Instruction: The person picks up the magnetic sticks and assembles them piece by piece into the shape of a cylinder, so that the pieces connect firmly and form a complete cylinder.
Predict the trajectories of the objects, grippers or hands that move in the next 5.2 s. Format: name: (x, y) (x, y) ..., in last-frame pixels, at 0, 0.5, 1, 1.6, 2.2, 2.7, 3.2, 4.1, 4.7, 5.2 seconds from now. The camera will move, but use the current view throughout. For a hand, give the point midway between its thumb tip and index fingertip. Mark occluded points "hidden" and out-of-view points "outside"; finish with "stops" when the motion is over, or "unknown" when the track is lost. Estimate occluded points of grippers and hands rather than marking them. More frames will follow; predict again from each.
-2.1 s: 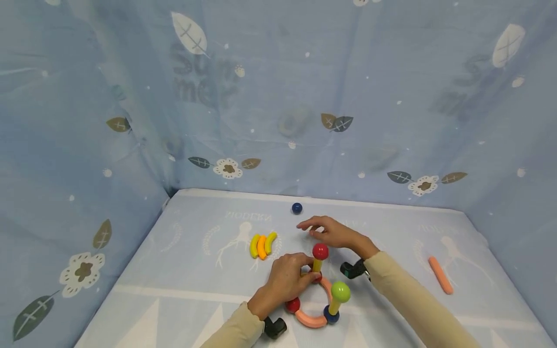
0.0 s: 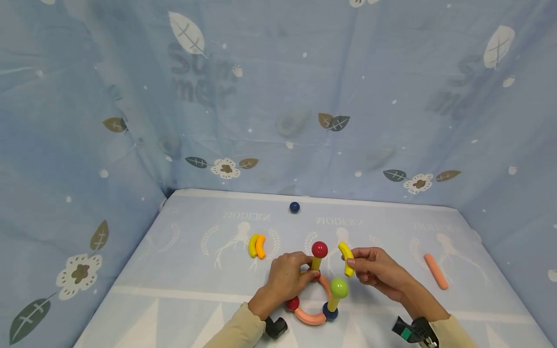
pink straight magnetic stick: (436, 272) (436, 272) (436, 272) (396, 255) (364, 242) (344, 301) (293, 303) (298, 302) (294, 296) (293, 293)

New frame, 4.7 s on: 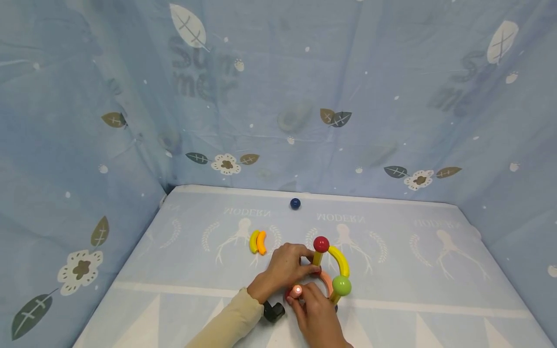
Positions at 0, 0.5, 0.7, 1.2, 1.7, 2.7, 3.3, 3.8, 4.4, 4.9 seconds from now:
dark blue magnetic ball: (295, 203) (295, 203) (295, 203) (295, 203) (295, 203) (294, 215) (304, 272) (298, 274) stops
left hand: (317, 265) (316, 266) (317, 266) (309, 261) (280, 212) (297, 221) (308, 281) (304, 283) (305, 277) (261, 238)
right hand: (289, 299) (290, 300) (306, 311) (329, 301) stops

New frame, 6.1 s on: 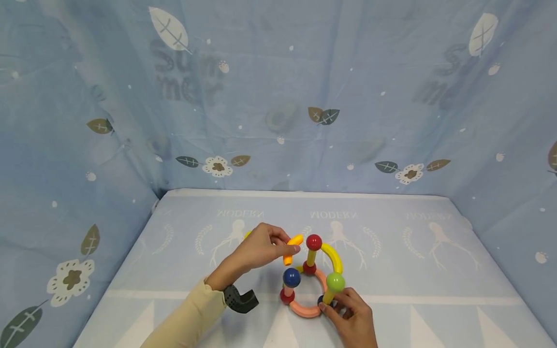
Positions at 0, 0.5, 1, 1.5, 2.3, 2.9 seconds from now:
yellow curved magnetic stick: (247, 236) (247, 236) (247, 243) (247, 248) (310, 317) (325, 299)
left hand: (293, 250) (294, 252) (271, 237) (244, 247) (303, 312) (314, 299)

